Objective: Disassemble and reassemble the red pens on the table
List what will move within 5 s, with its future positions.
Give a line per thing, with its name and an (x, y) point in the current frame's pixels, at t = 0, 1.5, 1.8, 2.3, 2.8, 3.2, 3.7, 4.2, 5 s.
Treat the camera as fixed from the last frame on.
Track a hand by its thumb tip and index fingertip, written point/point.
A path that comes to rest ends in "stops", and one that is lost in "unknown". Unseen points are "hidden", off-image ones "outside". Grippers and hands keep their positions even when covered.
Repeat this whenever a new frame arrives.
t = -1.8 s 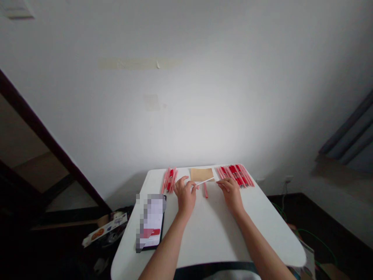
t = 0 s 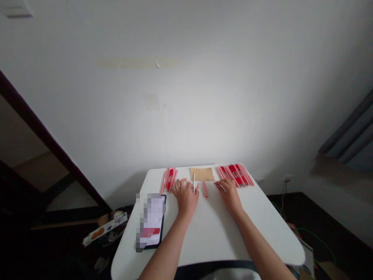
left hand: (194, 189)/(193, 189) (185, 186)/(186, 181) (185, 186)/(186, 181) (185, 186)/(186, 181) (186, 184)/(186, 182) (189, 185)/(191, 183) (198, 188)/(198, 184) (198, 187)/(198, 187) (203, 188)/(203, 187)
right hand: (217, 184)/(214, 185) (208, 187)/(205, 183) (204, 187)/(201, 183) (203, 188)/(201, 184) (213, 186)/(211, 182) (213, 187)/(211, 184) stops

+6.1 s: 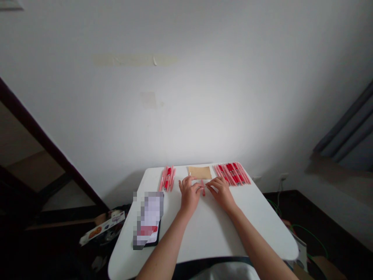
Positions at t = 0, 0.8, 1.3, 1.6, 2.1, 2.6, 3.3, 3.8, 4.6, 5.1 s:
small pink pen tip: (202, 186) (202, 186) (203, 187) (203, 187) (204, 185) (194, 183) (193, 182) (194, 182) (199, 183) (200, 185)
left hand: (202, 188)/(203, 187) (203, 188)/(204, 187) (203, 188)/(203, 186) (203, 189)/(204, 187) (202, 188)/(203, 186) (193, 183)/(194, 183) (192, 183)/(193, 182) (192, 183)/(193, 183) (198, 185)/(198, 184) (199, 186)/(199, 185)

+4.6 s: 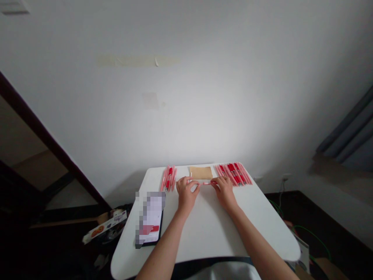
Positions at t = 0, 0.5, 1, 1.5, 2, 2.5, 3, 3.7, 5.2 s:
small pink pen tip: (200, 184) (201, 185) (200, 186) (200, 186) (202, 183) (210, 175) (204, 181) hidden hidden
left hand: (199, 185)/(199, 184) (200, 186)/(200, 185) (200, 187)/(200, 186) (200, 188)/(200, 186) (198, 187)/(197, 185) (196, 187)/(195, 185) (195, 187)/(194, 185) stops

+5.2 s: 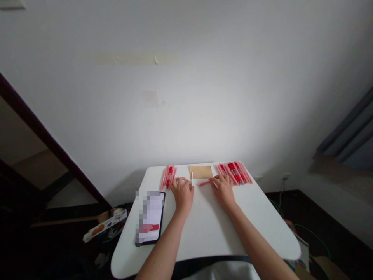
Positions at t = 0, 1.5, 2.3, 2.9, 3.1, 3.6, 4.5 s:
white pen refill: (192, 179) (200, 181) (204, 181) (209, 180) (209, 180) (209, 180) (205, 180)
left hand: (192, 187)/(192, 185) (200, 185)/(201, 186) (194, 185)/(194, 182) (190, 185)/(191, 183) (190, 186)/(191, 183) (190, 185)/(191, 185) (193, 183)/(194, 183)

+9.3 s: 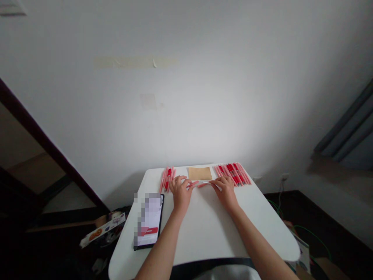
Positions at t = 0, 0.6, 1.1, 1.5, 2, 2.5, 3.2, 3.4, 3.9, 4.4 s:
white pen refill: (206, 182) (204, 182) (202, 182) (202, 182) (200, 184) (201, 184) (201, 184) (201, 184) (200, 181) (197, 181)
left hand: (194, 186)/(192, 184) (195, 185)/(193, 184) (193, 186)/(194, 185) (194, 186)/(195, 186) (199, 189)/(199, 187) (198, 188)/(197, 186) (198, 187)/(198, 186) (197, 186)/(196, 185) (192, 184)/(192, 183) (191, 185)/(191, 183)

